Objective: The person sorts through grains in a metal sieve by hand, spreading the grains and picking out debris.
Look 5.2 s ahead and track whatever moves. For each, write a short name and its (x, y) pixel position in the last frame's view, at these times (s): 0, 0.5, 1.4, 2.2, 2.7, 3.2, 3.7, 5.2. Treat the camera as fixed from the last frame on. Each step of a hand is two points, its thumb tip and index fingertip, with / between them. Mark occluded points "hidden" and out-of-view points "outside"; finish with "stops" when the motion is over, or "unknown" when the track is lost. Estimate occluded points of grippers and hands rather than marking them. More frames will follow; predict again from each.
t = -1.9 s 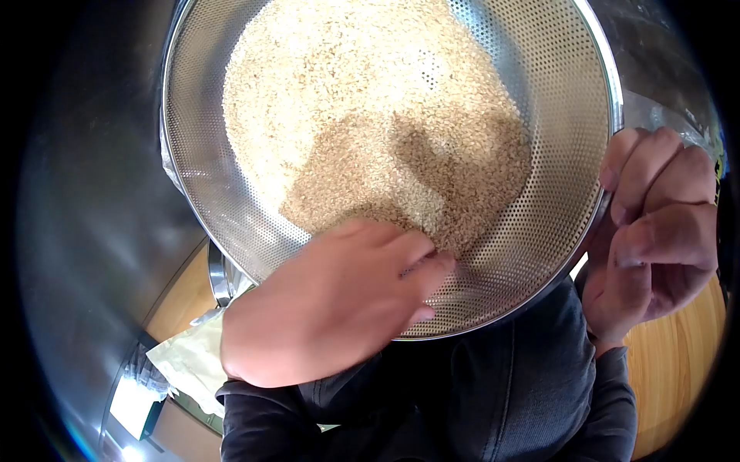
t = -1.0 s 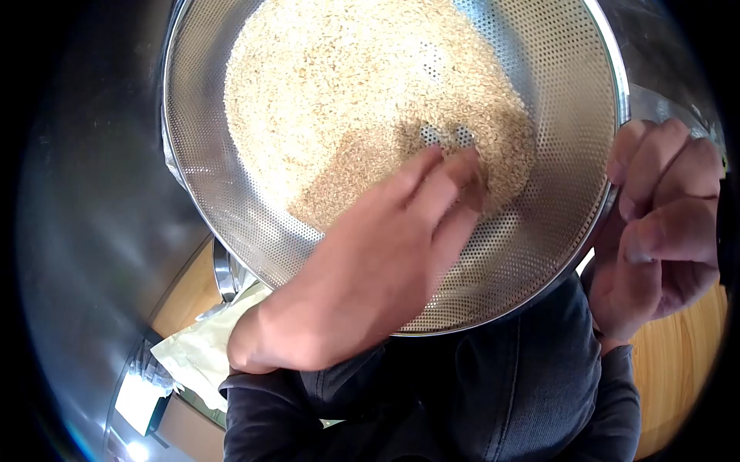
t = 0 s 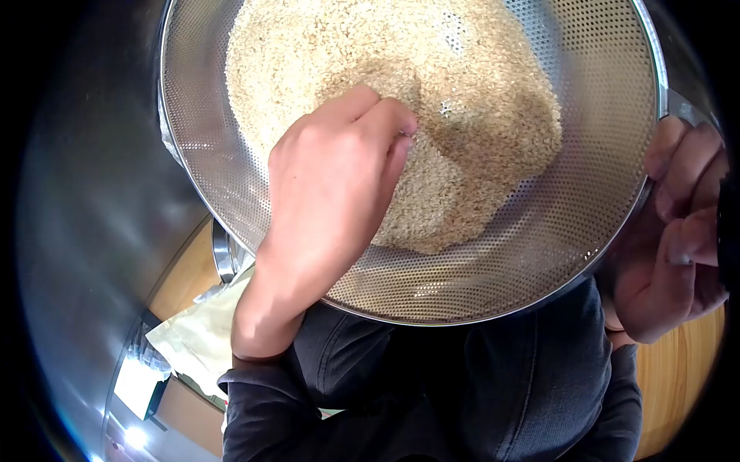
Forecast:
round metal sieve with grains: (410, 102) (416, 95) (288, 179) (529, 27) (489, 7) (439, 10) (430, 12) (485, 8)
left hand: (400, 141)/(400, 126) (397, 142)/(396, 135) (424, 165)/(409, 151) unknown
right hand: (624, 234)/(633, 251) (615, 218)/(631, 225) (659, 204)/(674, 213) (662, 221)/(695, 234) (667, 226)/(686, 229) (660, 219)/(694, 217) (655, 213)/(691, 216) (676, 213)/(698, 231)

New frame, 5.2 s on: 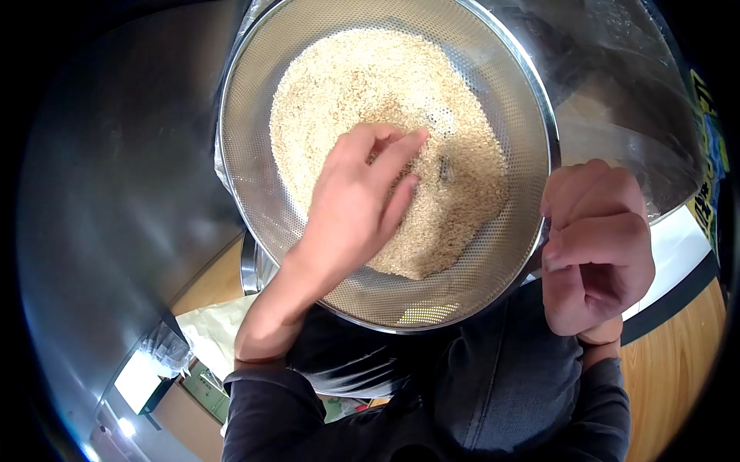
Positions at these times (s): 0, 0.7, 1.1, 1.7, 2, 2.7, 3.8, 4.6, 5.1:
round metal sieve with grains: (388, 152) (374, 156) (332, 193) (351, 182) (356, 176) (362, 183) (366, 199) (366, 196) (354, 211)
left hand: (404, 185)/(422, 156) (345, 187)/(360, 150) (395, 311)/(402, 274) (434, 309)/(429, 269) (434, 312)/(433, 271) (433, 309)/(429, 269) (427, 317)/(425, 284) (428, 315)/(425, 282) (409, 321)/(409, 291)
right hand: (543, 242)/(552, 253) (546, 249)/(557, 253) (541, 234)/(545, 243) (349, 272)/(357, 271) (319, 227)/(315, 212) (294, 164)/(297, 152) (327, 213)/(326, 201) (325, 209)/(322, 202) (318, 213)/(321, 204)

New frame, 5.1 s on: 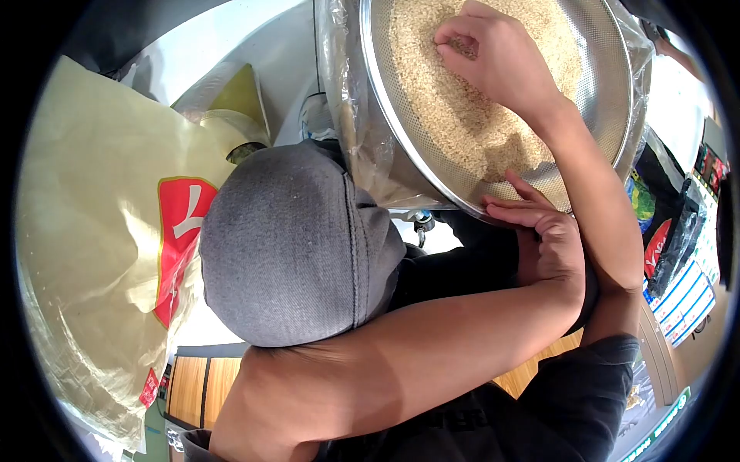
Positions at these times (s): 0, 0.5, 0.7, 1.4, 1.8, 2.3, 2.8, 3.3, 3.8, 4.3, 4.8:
round metal sieve with grains: (495, 83) (495, 82) (495, 83) (495, 83) (497, 81) (508, 69) (515, 68) (509, 66) (507, 61) (506, 67) (500, 78)
left hand: (509, 210)/(509, 181) (509, 209)/(507, 183) (508, 207)/(512, 180) (504, 210)/(509, 181) (510, 210)/(513, 183) (507, 211)/(517, 169) (502, 210)/(514, 168) (504, 203)/(516, 165) (508, 208)/(511, 175) stops
right hand: (450, 49)/(451, 44) (450, 47)/(451, 41) (452, 48)/(458, 45) (452, 44)/(447, 34) (464, 44)/(457, 42) (621, 62)/(623, 75) (661, 120)/(655, 117) (661, 99)/(648, 87) outside (452, 12)/(441, 7) (454, 58)/(452, 50)

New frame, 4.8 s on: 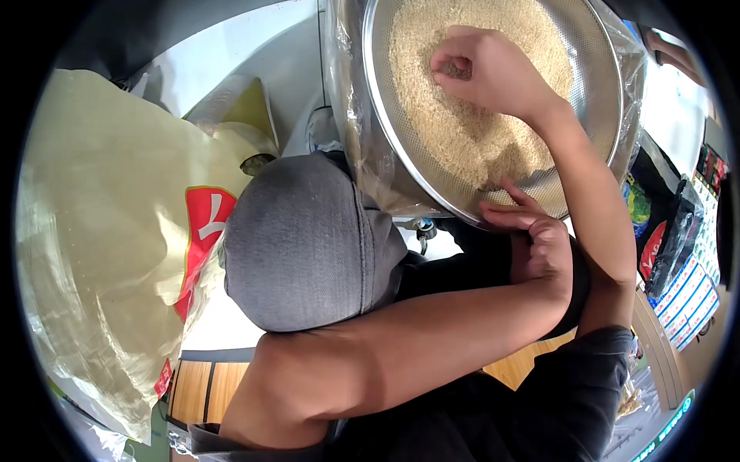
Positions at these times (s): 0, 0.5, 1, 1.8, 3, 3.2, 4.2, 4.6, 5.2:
round metal sieve with grains: (491, 92) (489, 93) (490, 95) (503, 79) (496, 84) stops
left hand: (495, 216)/(508, 183) (503, 216)/(500, 186) (500, 215)/(505, 184) (497, 210)/(510, 176) (506, 212)/(507, 181) (509, 216)/(509, 184) (501, 214)/(508, 179) (500, 214)/(505, 181) (510, 215)/(509, 181)
right hand: (449, 76)/(446, 67) (440, 76)/(446, 66) (441, 73)/(447, 66) (638, 69)/(633, 64) (471, 44)/(472, 38) (465, 50)/(469, 43) (475, 46)/(471, 32) (470, 46)/(468, 35) (464, 44)/(466, 38)

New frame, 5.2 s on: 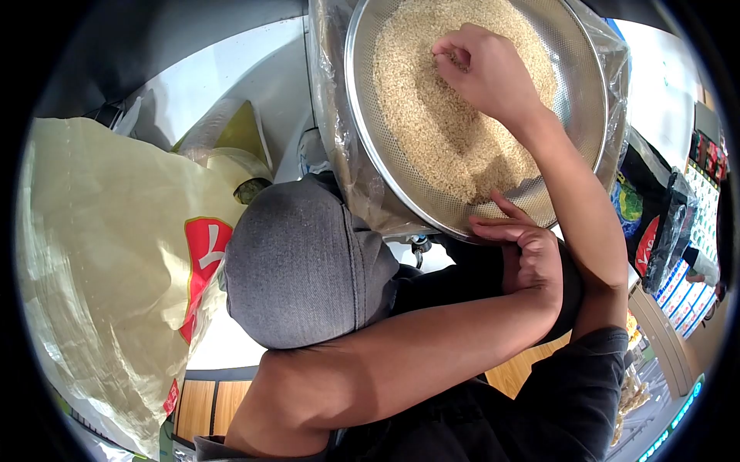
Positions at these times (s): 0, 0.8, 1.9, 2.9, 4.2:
right hand: (445, 61)/(446, 55) (450, 60)/(454, 56) (619, 51)/(609, 46) (461, 134)/(465, 151) (443, 142)/(424, 140)

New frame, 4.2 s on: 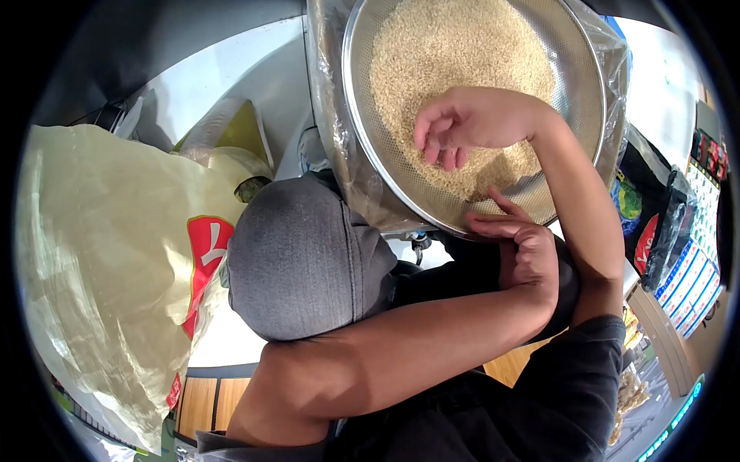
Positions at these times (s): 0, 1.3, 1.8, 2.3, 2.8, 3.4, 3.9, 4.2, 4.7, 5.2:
left hand: (490, 221)/(489, 194) (493, 219)/(486, 190) (469, 222)/(492, 187) (473, 220)/(516, 202) (505, 214)/(547, 183) (497, 218)/(494, 189) (486, 232)/(493, 192) (485, 232)/(493, 196) (482, 232)/(491, 197) (496, 219)/(495, 190)
right hand: (439, 140)/(421, 138) (438, 111)/(419, 114) (461, 8)/outside (470, 118)/(461, 129) (495, 50)/(474, 47) (506, 138)/(500, 127) (505, 141)/(501, 129) (502, 138)/(499, 126) (499, 136)/(495, 125) (536, 113)/(534, 112)

